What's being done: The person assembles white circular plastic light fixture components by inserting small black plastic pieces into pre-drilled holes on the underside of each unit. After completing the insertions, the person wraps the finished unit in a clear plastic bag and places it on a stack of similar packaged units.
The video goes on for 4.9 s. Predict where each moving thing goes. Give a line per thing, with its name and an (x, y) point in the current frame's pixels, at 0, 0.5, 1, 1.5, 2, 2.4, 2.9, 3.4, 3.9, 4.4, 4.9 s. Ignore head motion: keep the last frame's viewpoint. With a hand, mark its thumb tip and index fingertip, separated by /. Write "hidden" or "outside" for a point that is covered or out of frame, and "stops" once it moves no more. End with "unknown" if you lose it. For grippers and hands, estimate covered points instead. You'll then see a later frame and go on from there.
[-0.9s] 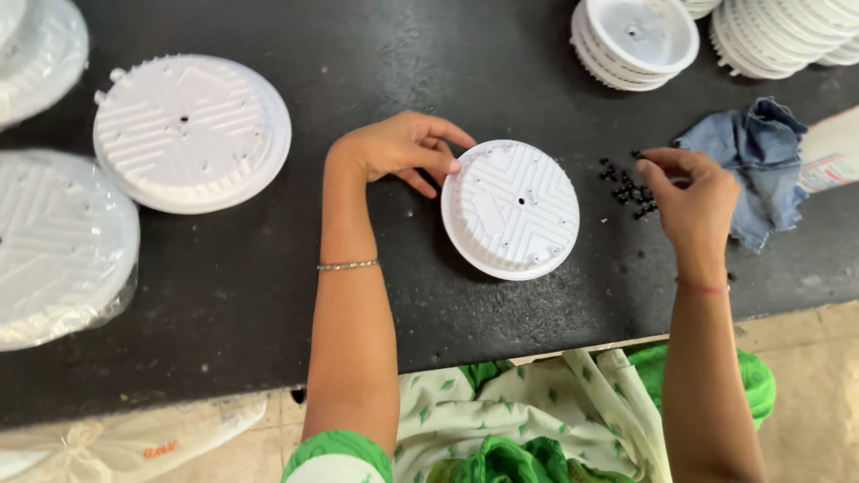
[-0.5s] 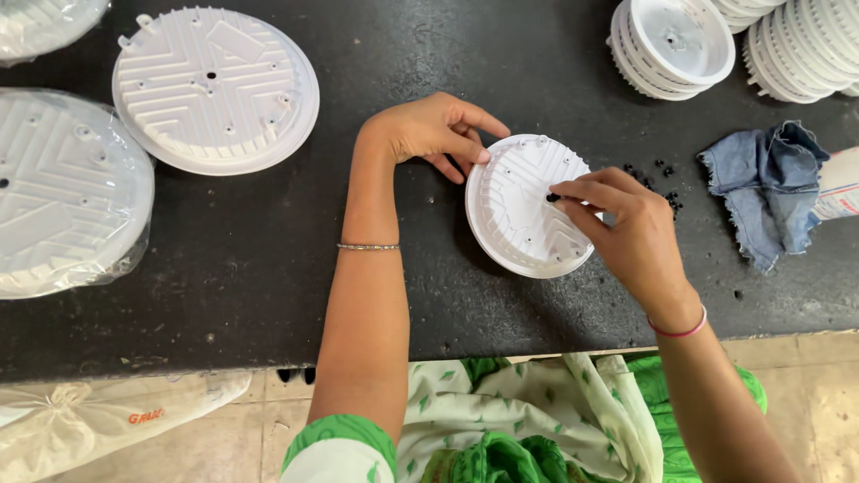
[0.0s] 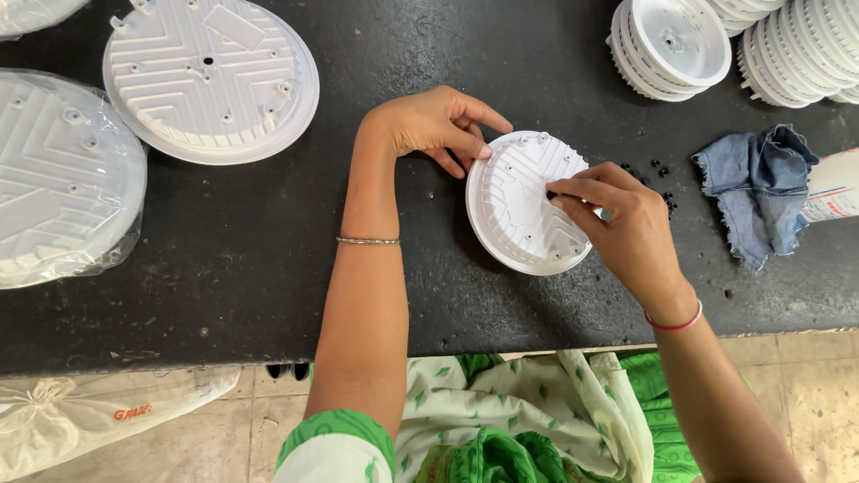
small white ribbed round fixture housing: (534, 203) (534, 202) (534, 203) (530, 241) (541, 214) (529, 189) stops
small black plastic grommet: (550, 195) (550, 195) (552, 199) (553, 204) (554, 209) (539, 180) stops
right hand: (559, 205)/(555, 186) (562, 189)/(559, 122) (550, 202)/(535, 109) (549, 240)/(508, 133) (552, 210)/(542, 119) (541, 179)/(542, 98) (539, 193)/(532, 105) (535, 189)/(524, 109) (554, 195)/(555, 179) (555, 190)/(556, 182) (551, 196)/(555, 186)

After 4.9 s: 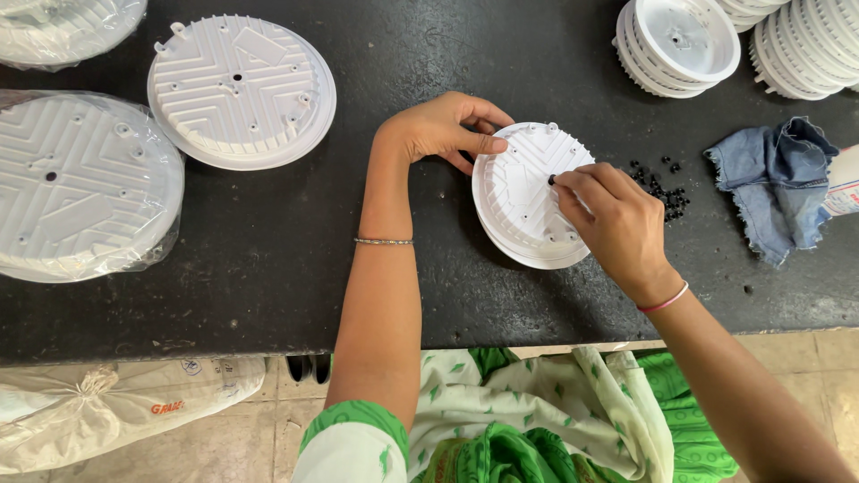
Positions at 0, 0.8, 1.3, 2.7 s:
small white ribbed round fixture housing: (538, 192) (540, 191) (540, 192) (535, 212)
small black plastic grommet: (552, 180) (552, 182) hidden (542, 205)
left hand: (507, 148)/(511, 128) (507, 150)/(514, 128) (507, 150)/(514, 127) (490, 168)/(506, 151)
right hand: (559, 192)/(563, 182) (564, 172)/(564, 99) (554, 193)/(537, 108) (606, 241)/(599, 227)

